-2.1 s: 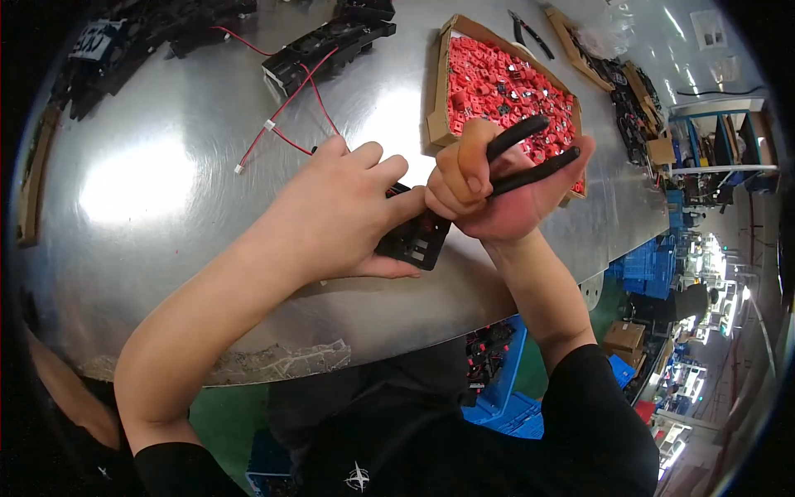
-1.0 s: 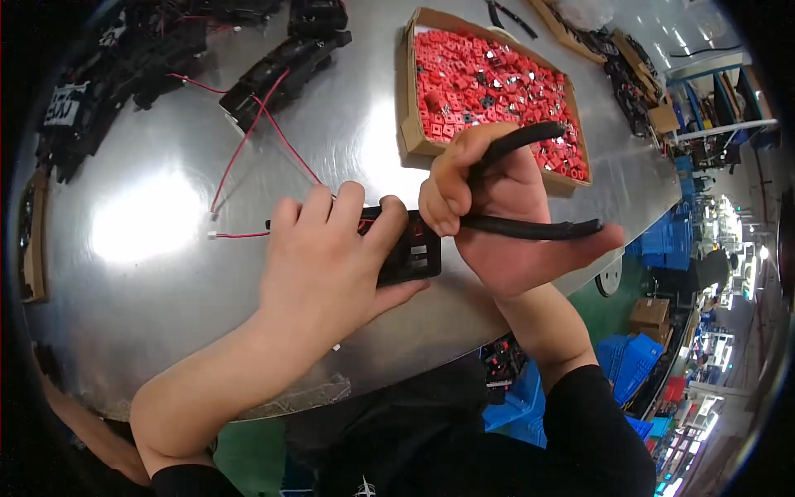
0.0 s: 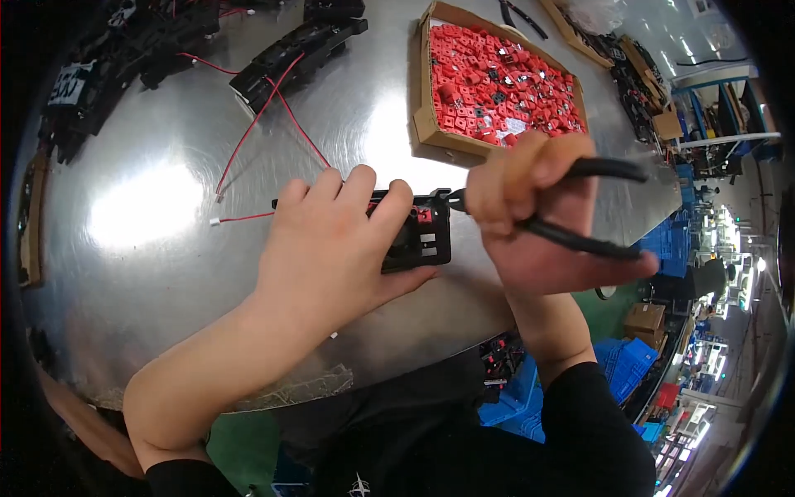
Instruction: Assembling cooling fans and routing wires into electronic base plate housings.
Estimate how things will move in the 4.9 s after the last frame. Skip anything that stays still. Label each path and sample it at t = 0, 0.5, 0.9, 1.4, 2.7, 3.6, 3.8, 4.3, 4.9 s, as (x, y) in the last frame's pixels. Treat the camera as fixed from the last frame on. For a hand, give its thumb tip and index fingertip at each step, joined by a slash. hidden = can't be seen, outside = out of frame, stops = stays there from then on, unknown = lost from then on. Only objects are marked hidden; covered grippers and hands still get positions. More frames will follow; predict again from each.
black-handled pliers: (540, 203) (514, 227) (490, 229) (500, 227) (494, 215) (498, 242) (503, 234) (507, 208) (480, 134)
black fan housing with red wires: (388, 230) (401, 248) (398, 249) (402, 243) (395, 241) (401, 237) (399, 234) (397, 232) (373, 268)
left hand: (404, 271)/(400, 197) (411, 291)/(406, 223) (414, 290)/(403, 226) (423, 287)/(411, 202) (408, 290)/(406, 211) (405, 275)/(385, 197) (411, 270)/(380, 200) (412, 268)/(381, 198) (336, 246)/(404, 209)
right hand: (660, 267)/(538, 178) (612, 222)/(466, 205) (643, 249)/(454, 201) (630, 243)/(451, 217) (652, 218)/(450, 242) (579, 284)/(473, 197) (598, 335)/(484, 215) (636, 291)/(500, 175) (557, 97)/(451, 89)

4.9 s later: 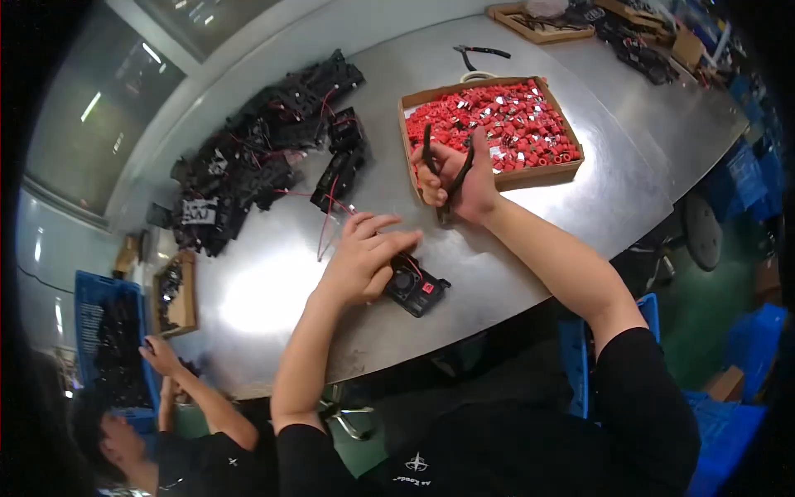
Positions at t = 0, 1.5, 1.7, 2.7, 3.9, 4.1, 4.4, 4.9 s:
black-handled pliers: (445, 178) (434, 325) (439, 292) (409, 255) (389, 242) (385, 246) (401, 233) (402, 231)
black fan housing with red wires: (407, 281) (437, 239) (432, 243) (429, 242) (425, 247) (428, 249) (431, 245) (438, 256)
left hand: (383, 272)/(416, 241) (427, 270)/(397, 207) (428, 271)/(399, 205) (437, 266)/(403, 241) (433, 262)/(411, 247) (438, 264)/(410, 247) (441, 263)/(406, 242) (444, 268)/(410, 239)
right hand: (485, 120)/(415, 160) (437, 274)/(453, 345) (468, 195)/(417, 299) (489, 315)/(393, 232) (435, 233)/(376, 211) (414, 233)/(377, 215) (442, 196)/(386, 198) (430, 169)/(398, 228)

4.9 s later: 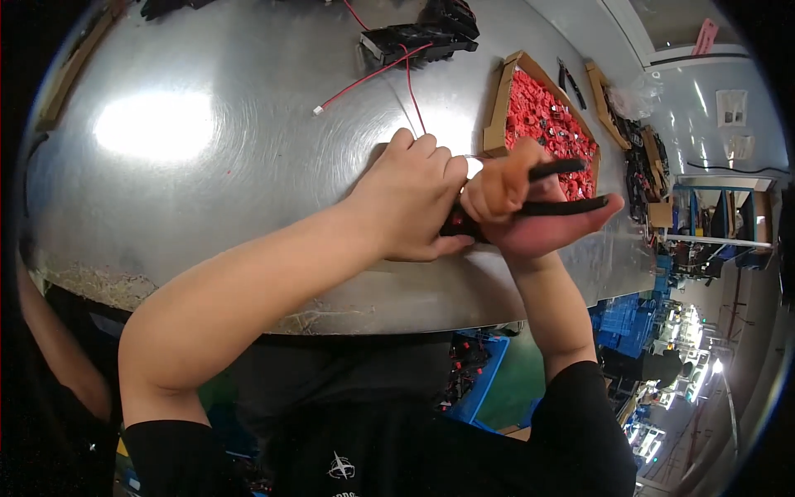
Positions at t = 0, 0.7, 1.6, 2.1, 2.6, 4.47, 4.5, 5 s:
black-handled pliers: (528, 195) (553, 218) (532, 228) (526, 255) (542, 231) hidden hidden (479, 376)
black fan housing with red wires: (465, 221) (488, 260) (466, 219) (472, 210) (471, 217) (443, 398) (433, 388) hidden
black fan housing with red wires: (415, 43) (415, 43) (415, 43) (415, 43) (415, 43) (415, 43) (415, 43) (393, 32)
left hand: (458, 236)/(446, 180) (454, 258)/(454, 200) (459, 243)/(441, 193) (457, 240)/(434, 193) (458, 242)/(431, 195) (426, 205)/(432, 193) (427, 209)/(432, 196) (377, 40)/(371, 15)
right hand: (637, 199)/(522, 186) (600, 196)/(529, 252) (631, 312)/(535, 198) (577, 366)/(504, 230) (633, 313)/(558, 199) (434, 397)/(437, 394) (431, 391)/(433, 389) (467, 385)/(469, 337)

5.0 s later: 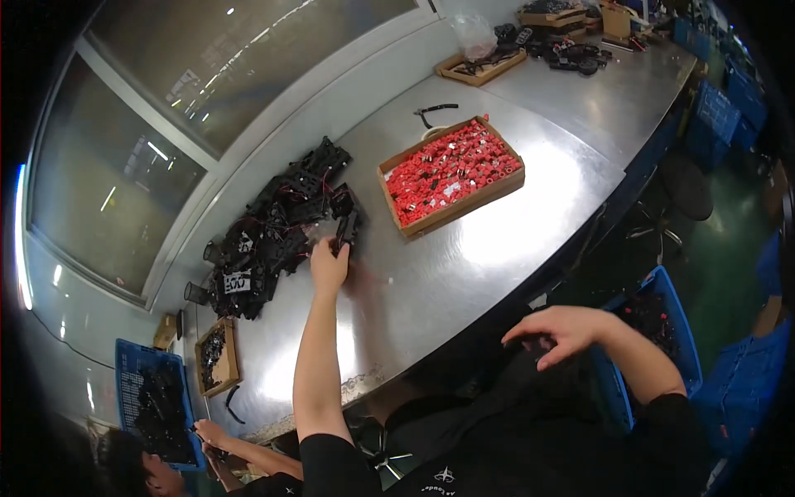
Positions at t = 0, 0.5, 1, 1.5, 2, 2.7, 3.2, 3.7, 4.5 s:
black-handled pliers: (537, 344) (551, 199) stops
black fan housing with red wires: (345, 232) (368, 274) (353, 282) (355, 286) (353, 280) (366, 281) (359, 287) (374, 297) (407, 299)
small red connector: hidden hidden hidden (372, 276) hidden hidden hidden (375, 313) hidden
left hand: (343, 245)/(330, 238) (376, 284)/(355, 259) (319, 273)/(357, 254) (328, 279)/(360, 260) (330, 279)/(357, 259) (345, 277)/(372, 265) (339, 277)/(368, 269) (360, 272)/(384, 269) (394, 295)/(387, 278)
right hand: (536, 357)/(513, 325) (519, 239)/(517, 201) (417, 206)/(422, 199) (378, 272)/(370, 263) (378, 302)/(364, 295) (378, 305)/(365, 302) (379, 310)/(362, 307) (385, 313)/(346, 288) (410, 307)/(357, 276)

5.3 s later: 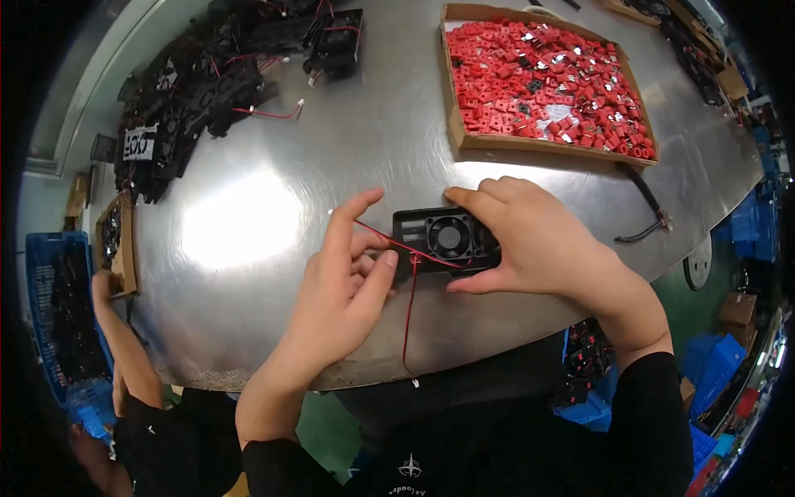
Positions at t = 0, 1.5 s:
left hand: (385, 258)/(377, 197) (426, 296)/(431, 279)

